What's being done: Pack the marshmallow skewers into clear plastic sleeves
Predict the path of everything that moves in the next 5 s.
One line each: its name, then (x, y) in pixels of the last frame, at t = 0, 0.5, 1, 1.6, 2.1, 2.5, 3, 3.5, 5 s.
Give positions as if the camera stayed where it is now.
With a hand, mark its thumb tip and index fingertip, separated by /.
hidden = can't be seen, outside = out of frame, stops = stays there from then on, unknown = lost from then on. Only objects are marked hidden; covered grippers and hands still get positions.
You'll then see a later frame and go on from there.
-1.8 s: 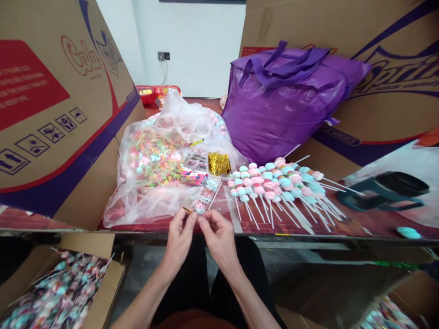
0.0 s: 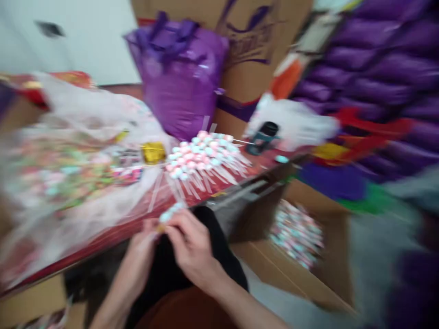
clear printed plastic sleeve: hidden hidden (128, 166) (133, 205) (139, 213) (136, 214) (134, 214) (121, 201) (112, 207)
pastel marshmallow skewer: hidden hidden hidden hidden hidden hidden hidden (187, 170) (154, 215)

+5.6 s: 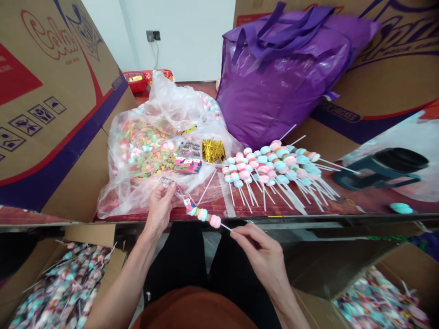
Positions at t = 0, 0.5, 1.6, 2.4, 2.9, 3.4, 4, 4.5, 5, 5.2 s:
clear printed plastic sleeve: (177, 193) (185, 196) (195, 193) (167, 178) (173, 174) (185, 170) (198, 180) (202, 191) (194, 184) (198, 185)
pastel marshmallow skewer: (204, 216) (198, 209) (196, 195) (167, 180) (173, 176) (185, 172) (197, 182) (201, 193) (193, 186) (197, 187)
gold twist tie: hidden hidden hidden hidden hidden (185, 189) (191, 197) (194, 206) stops
left hand: (178, 182)/(178, 186) (182, 185)/(181, 189) (204, 202)/(206, 204) (176, 192)/(182, 187) (176, 189)/(175, 197) (187, 187)/(185, 188) (192, 194)/(190, 198) (197, 202)/(197, 205) (195, 200)/(192, 202) (198, 204)/(195, 205)
right hand: (233, 231)/(232, 237) (223, 232)/(219, 238) (205, 216)/(202, 226) (183, 201)/(185, 215) (214, 143)/(210, 145) (193, 184)/(195, 184) (195, 196)/(195, 201) (201, 206)/(199, 209) (203, 207)/(194, 205) (202, 208)/(193, 205)

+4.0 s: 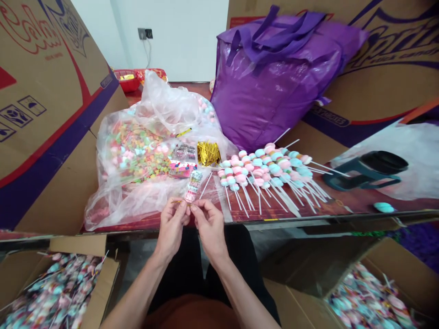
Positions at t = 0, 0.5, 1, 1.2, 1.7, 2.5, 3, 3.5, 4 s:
clear printed plastic sleeve: (193, 186) (198, 198) (189, 191) (194, 193) (187, 211) hidden hidden hidden hidden
pastel marshmallow skewer: (193, 188) (198, 200) (189, 193) (194, 194) (187, 211) hidden hidden hidden hidden
gold twist tie: (187, 205) (190, 215) (193, 213) (191, 213) (198, 208) hidden hidden hidden hidden
clear printed plastic sleeve: hidden hidden hidden hidden hidden (186, 161) (201, 202) (189, 206) (193, 216)
left hand: (188, 202)/(186, 205) (194, 211)/(193, 213) (192, 208)/(188, 210) (194, 213)/(192, 213) (179, 204)/(192, 225) (185, 163)/(185, 165) (202, 210)/(206, 206) (196, 207)/(194, 205) (188, 205)/(184, 207)
right hand: (191, 204)/(191, 208) (197, 214)/(195, 217) (200, 215)/(190, 214) (199, 217)/(189, 214) (205, 211)/(199, 217) (357, 253)/(352, 257) (202, 202)/(196, 201) (205, 212)/(204, 225) (212, 211)/(214, 230)

